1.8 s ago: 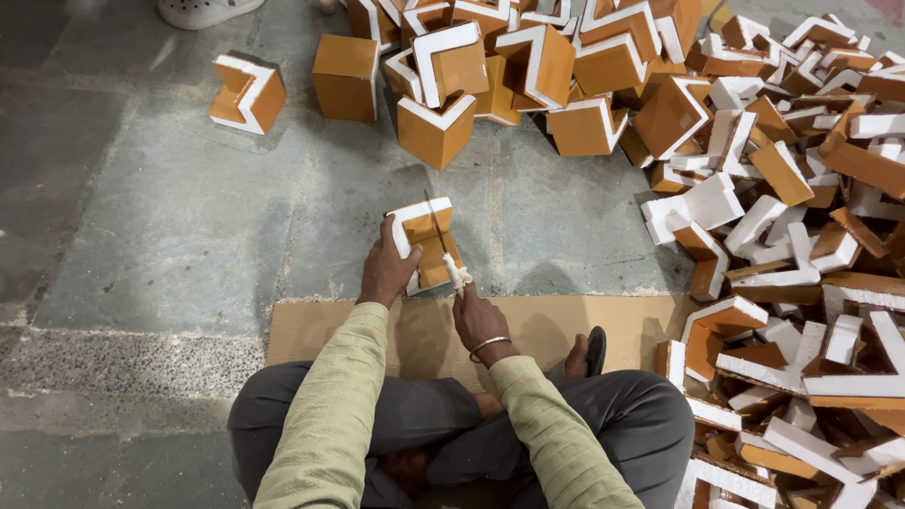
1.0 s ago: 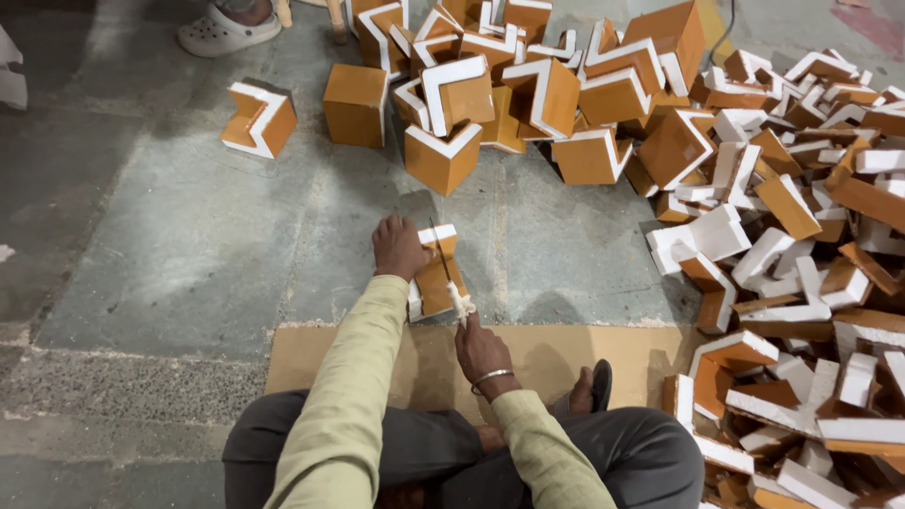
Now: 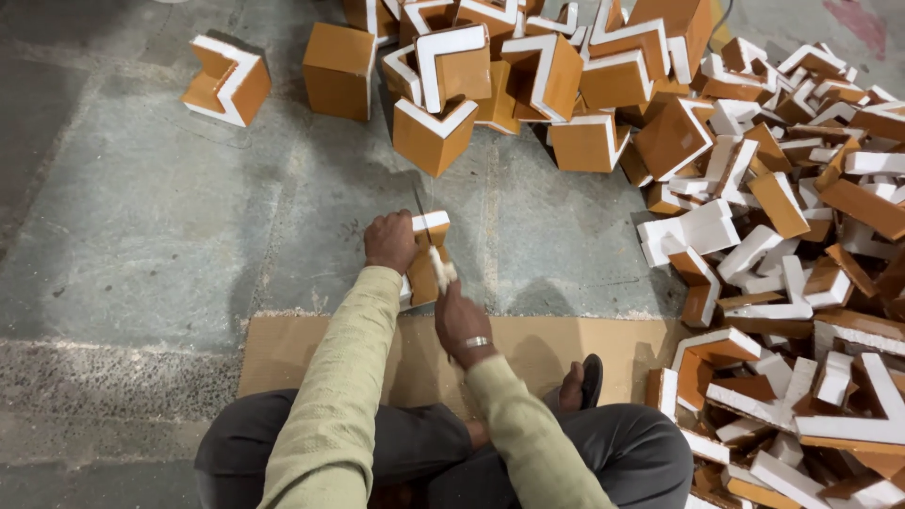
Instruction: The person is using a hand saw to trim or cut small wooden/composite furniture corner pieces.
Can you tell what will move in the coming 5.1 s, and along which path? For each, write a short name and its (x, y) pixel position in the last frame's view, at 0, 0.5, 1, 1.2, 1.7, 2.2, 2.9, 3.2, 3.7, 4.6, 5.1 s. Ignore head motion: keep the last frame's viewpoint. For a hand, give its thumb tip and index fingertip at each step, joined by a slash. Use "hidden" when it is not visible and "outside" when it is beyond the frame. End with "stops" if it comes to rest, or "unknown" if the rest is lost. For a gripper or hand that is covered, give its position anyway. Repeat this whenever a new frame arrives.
hand saw with white wrapped handle: (436, 257) (434, 247) (437, 261) (446, 280) (441, 280) (436, 288) (475, 350) (472, 326) (443, 308) stops
left hand: (414, 240)/(406, 229) (414, 239)/(409, 231) (412, 238)/(409, 230) (409, 235)/(410, 230) (410, 243)/(413, 235) (407, 239)/(410, 232) (410, 246)/(406, 221) (425, 271)/(388, 220) (415, 286)/(398, 235) (414, 285)/(398, 237) (407, 279)/(399, 237)
right hand: (442, 301)/(455, 289) (443, 288)/(454, 284) (449, 300)/(459, 294) (455, 315)/(466, 306) (454, 318)/(463, 308) (447, 317)/(456, 309) (483, 387)/(494, 379) (478, 365)/(492, 358) (449, 343)/(462, 341) stops

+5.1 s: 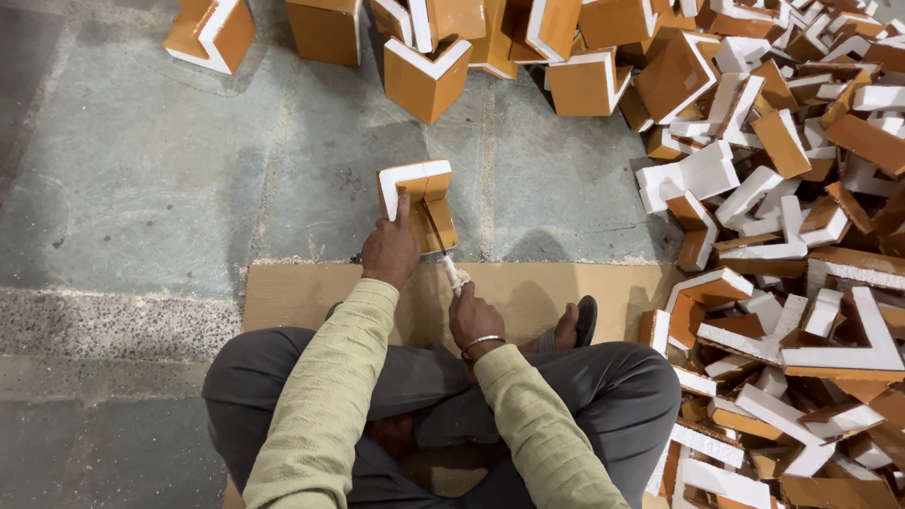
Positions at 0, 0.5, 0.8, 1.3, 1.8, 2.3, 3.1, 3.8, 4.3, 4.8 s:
hand saw with white wrapped handle: (448, 264) (446, 264) (445, 264) (446, 262) (464, 282) (458, 272) (447, 261) stops
orange and white foam corner piece: (420, 208) (421, 205) (421, 203) (421, 201) (430, 212) (419, 227) (411, 213) stops
left hand: (410, 234)/(400, 191) (408, 233)/(400, 190) (413, 234)/(401, 187) (409, 219)/(395, 170) (409, 200)/(404, 177) (409, 208)/(374, 177) (421, 237)/(413, 222) (422, 241)/(412, 222) (420, 239)/(413, 225) (410, 227)/(409, 226)
right hand: (454, 297)/(467, 296) (455, 295)/(466, 294) (453, 295)/(464, 293) (454, 293)/(464, 289) (471, 320)/(484, 311) (468, 313)/(480, 307) (454, 302)/(469, 288) (451, 302)/(467, 287) (449, 302)/(464, 284) (453, 302)/(466, 293)

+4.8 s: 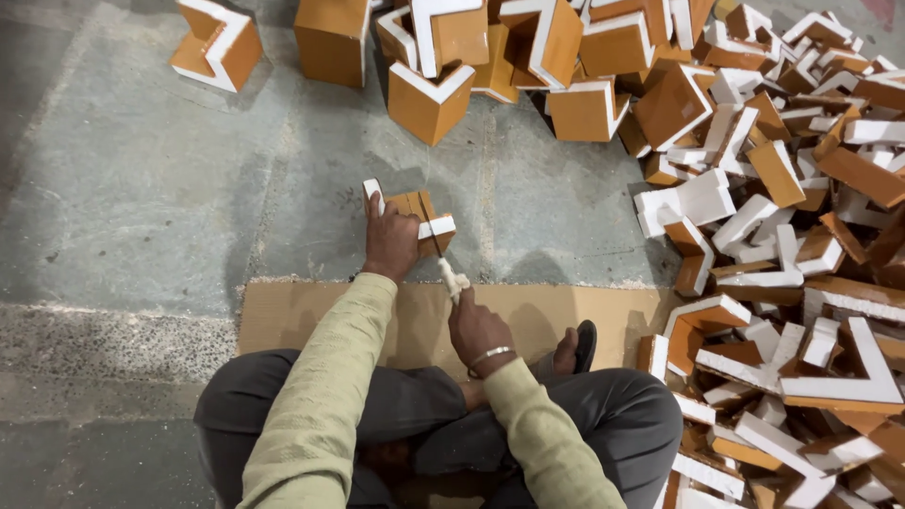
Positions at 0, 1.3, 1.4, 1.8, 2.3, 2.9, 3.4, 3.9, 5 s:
hand saw with white wrapped handle: (444, 266) (430, 252) (438, 276) (433, 267) (436, 278) (460, 294) (461, 309) (457, 317) hidden
orange and white foam corner piece: (412, 218) (408, 215) (411, 210) (409, 213) (412, 210) (419, 231) (421, 227) (421, 222) (568, 263)
left hand: (414, 232)/(413, 231) (417, 237)/(413, 229) (415, 236)/(412, 230) (420, 238)/(414, 229) (417, 244)/(411, 221) (469, 219)/(428, 194) (460, 198)/(419, 192) (459, 198)/(424, 189) (613, 243)/(578, 224)
right hand: (454, 306)/(467, 298) (442, 283)/(448, 273) (446, 307)/(456, 294) (443, 302)/(451, 297) (444, 315)/(451, 309) (477, 332)/(490, 328) (474, 348)/(485, 338) (476, 349)/(480, 348) (487, 401)/(495, 397)

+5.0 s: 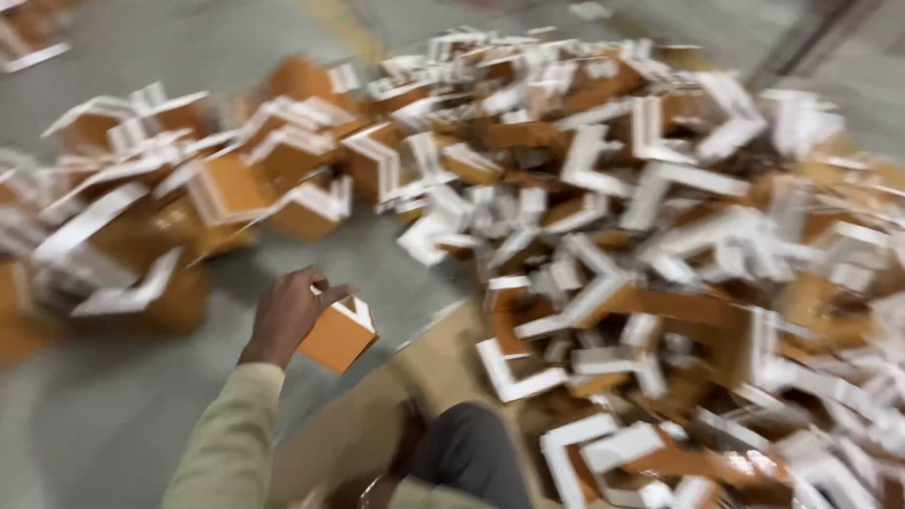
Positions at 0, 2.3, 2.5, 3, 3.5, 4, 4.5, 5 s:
hand saw with white wrapped handle: hidden (375, 328) (373, 336) (294, 302) (248, 286) (308, 363) (322, 379) (318, 376)
orange and white foam corner piece: (149, 293) (149, 293) (149, 293) (149, 293) (177, 279) (221, 384) (209, 384) (206, 372)
left hand: (358, 289)/(328, 291) outside outside outside/(218, 501) outside/(225, 504) outside outside outside
right hand: (383, 489)/(393, 477) (399, 333)/(386, 315) (413, 341)/(404, 319) (338, 318)/(339, 300) (289, 318)/(291, 303) (364, 392)/(363, 368) stops

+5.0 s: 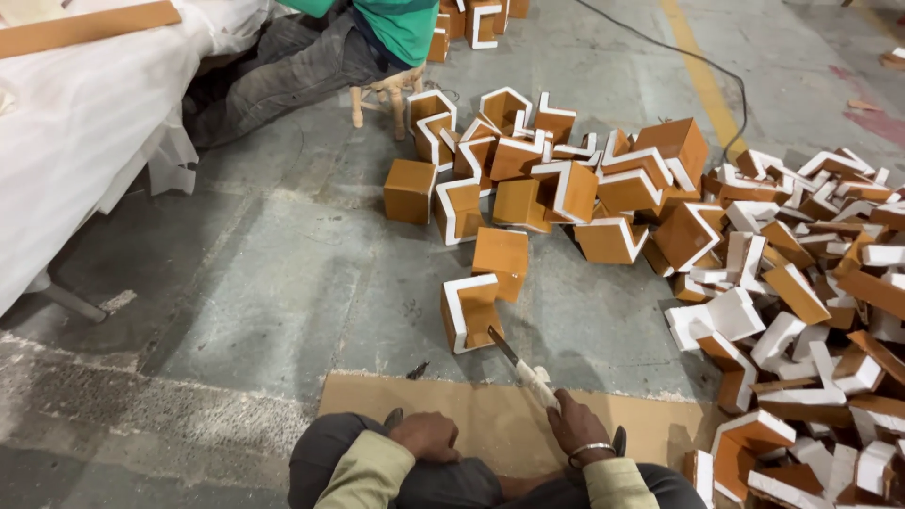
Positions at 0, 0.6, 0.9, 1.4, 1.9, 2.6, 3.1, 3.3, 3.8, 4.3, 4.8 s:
hand saw with white wrapped handle: (523, 369) (554, 313) (556, 328) (531, 305) (567, 319) (500, 348) (490, 351) stops
orange and white foam corner piece: (471, 312) (468, 296) (465, 299) (440, 301) (464, 332) (464, 338) stops
orange and white foam corner piece: (501, 260) (501, 260) (501, 260) (494, 234) (481, 216) stops
left hand: (456, 459)/(445, 446) (462, 351)/(454, 322) (464, 330)/(460, 305) (432, 314)/(429, 302) (455, 310)/(446, 296) (456, 331)/(437, 311) (454, 327)/(441, 316) stops
right hand: (549, 407)/(555, 394) (559, 369)/(567, 357) (549, 373)/(559, 358) (532, 346)/(538, 331) (556, 359)/(558, 350) (504, 382)/(516, 376) (495, 384)/(507, 378) stops

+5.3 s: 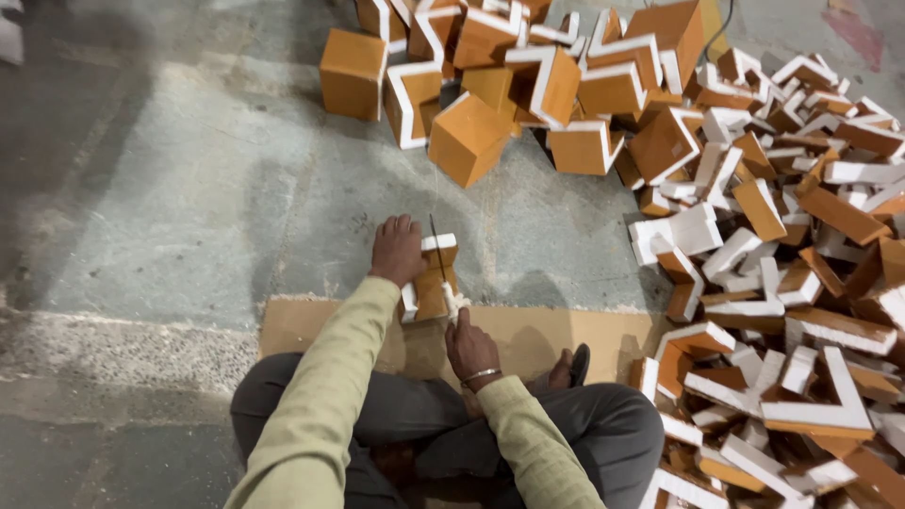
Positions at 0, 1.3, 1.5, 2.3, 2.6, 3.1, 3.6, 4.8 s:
hand saw with white wrapped handle: (447, 290) (435, 264) (434, 262) (438, 262) (435, 264) (430, 266) (435, 278) (467, 342)
left hand: (422, 257)/(413, 229) (417, 257)/(413, 246) (424, 262)/(411, 248) (415, 249)/(414, 244) (416, 255)/(413, 247) (414, 254)/(413, 244) (414, 250)/(416, 240) (419, 245)/(409, 232)
right hand: (449, 327)/(462, 318) (437, 294)/(452, 287) (438, 290)/(451, 290) (445, 298)/(455, 298) (445, 295)/(453, 291) (443, 297)/(449, 294) (448, 305)/(454, 305) (475, 369)/(487, 362)

